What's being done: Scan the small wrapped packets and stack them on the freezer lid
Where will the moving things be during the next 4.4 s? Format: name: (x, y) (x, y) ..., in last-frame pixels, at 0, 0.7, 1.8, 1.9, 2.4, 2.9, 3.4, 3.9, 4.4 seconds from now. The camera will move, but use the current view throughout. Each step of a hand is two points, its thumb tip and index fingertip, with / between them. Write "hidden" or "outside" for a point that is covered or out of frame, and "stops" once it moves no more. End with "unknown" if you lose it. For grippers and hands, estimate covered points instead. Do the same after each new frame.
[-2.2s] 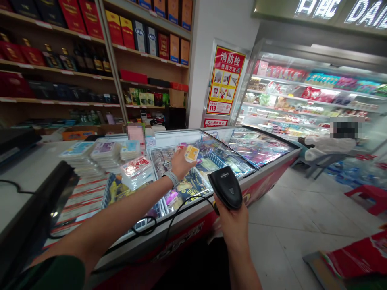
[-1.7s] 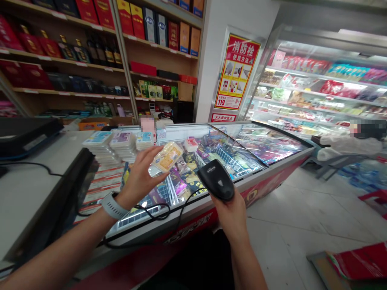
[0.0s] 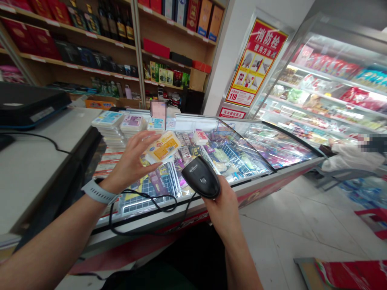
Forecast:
black barcode scanner: (201, 177) (203, 176) (269, 181) (269, 181) (271, 181) (259, 168) (232, 160) (226, 158) (226, 159)
red-label wrapped packet: (201, 135) (201, 135) (201, 136) (202, 136) (199, 136) (208, 141) (192, 129) stops
right hand: (206, 190)/(205, 182) (207, 188)/(207, 180) (257, 183)/(257, 179) (258, 184)/(257, 180) (259, 182)/(259, 177) (249, 173)/(249, 169) (226, 169)/(229, 164) (222, 168)/(224, 160) (222, 169)/(225, 161)

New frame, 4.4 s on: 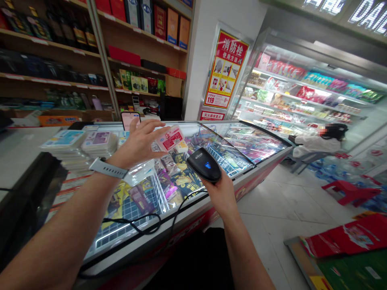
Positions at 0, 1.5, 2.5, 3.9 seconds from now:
black barcode scanner: (204, 165) (228, 172) (233, 178) (200, 167)
red-label wrapped packet: (171, 139) (128, 135) stops
yellow-label wrapped packet: (181, 146) (183, 146) (192, 150) (166, 136)
left hand: (167, 150)/(170, 129) (195, 157)/(181, 148) (197, 156)/(188, 150) (161, 145)/(165, 124)
right hand: (202, 176)/(204, 167) (221, 180)/(224, 174) (225, 185)/(226, 179) (199, 180)/(201, 171)

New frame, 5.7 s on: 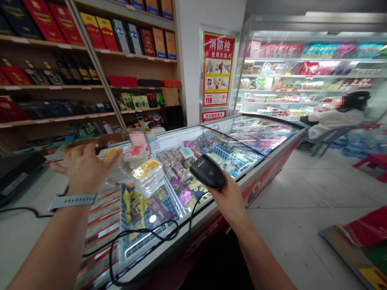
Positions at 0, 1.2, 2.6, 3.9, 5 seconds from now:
black barcode scanner: (208, 172) (237, 177) (197, 177) (206, 179) (204, 158)
blue-label wrapped packet: (187, 151) (187, 151) (166, 149) (108, 152) (109, 151)
left hand: (117, 150)/(98, 146) (195, 154)/(185, 153) (163, 163)/(162, 142) (121, 152)/(102, 154) (126, 188)/(127, 196)
right hand: (209, 183)/(210, 176) (232, 187)/(232, 177) (201, 189)/(200, 180) (207, 191)/(208, 179) (207, 161)/(202, 160)

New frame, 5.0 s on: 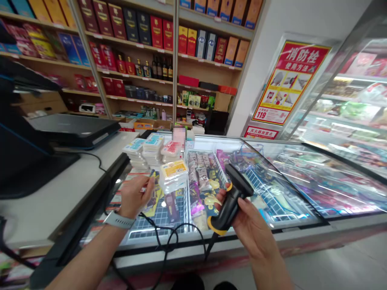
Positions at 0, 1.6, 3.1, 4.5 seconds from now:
black barcode scanner: (236, 189) hidden (181, 174) (138, 169)
yellow-label wrapped packet: (175, 169) (174, 168) (213, 160) (224, 164)
right hand: (239, 198)/(232, 190) (182, 178)/(181, 159) (215, 169)/(225, 162) (222, 168)/(231, 167)

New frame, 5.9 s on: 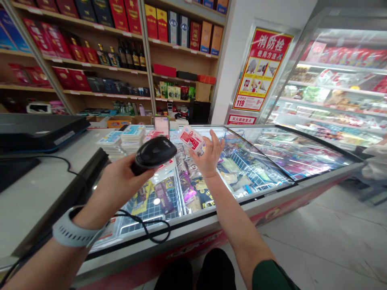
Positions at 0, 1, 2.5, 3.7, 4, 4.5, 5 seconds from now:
black barcode scanner: hidden (166, 152) hidden (128, 169) (128, 167) (131, 165) (163, 151)
red-label wrapped packet: (192, 139) (194, 139) (211, 146) (210, 150) (210, 150) (210, 150) hidden
red-label wrapped packet: hidden hidden (161, 165) (164, 164) (162, 165) (167, 166) (191, 139)
right hand: (190, 148)/(202, 138) (191, 147)/(203, 138) (209, 148)/(220, 146) (168, 172)/(166, 154) (169, 171)/(167, 155) (173, 172)/(173, 155) (192, 148)/(203, 137)

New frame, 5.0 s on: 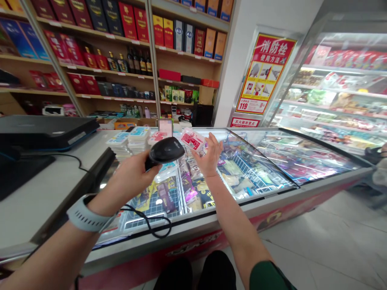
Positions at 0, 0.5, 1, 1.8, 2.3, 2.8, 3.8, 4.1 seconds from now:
black barcode scanner: (166, 151) (176, 151) (172, 155) (138, 188) (140, 187) (163, 162) (173, 162) (170, 165)
red-label wrapped packet: (192, 140) (195, 139) (209, 139) (207, 150) (207, 150) hidden hidden hidden
blue-label wrapped packet: hidden hidden hidden (166, 167) (169, 167) (189, 144) (192, 142) (205, 139)
left hand: (160, 165)/(156, 163) (172, 165)/(166, 164) (165, 169)/(163, 165) (122, 206)/(129, 195) (125, 203)/(131, 191) (155, 176)/(157, 172) (166, 176)/(166, 174) (161, 179)/(162, 175)
right hand: (193, 149)/(204, 139) (195, 148)/(207, 139) (206, 145)/(218, 140) (177, 166)/(179, 152) (174, 173)/(175, 159) (189, 151)/(200, 142) (192, 149)/(203, 141) (202, 146)/(215, 140)

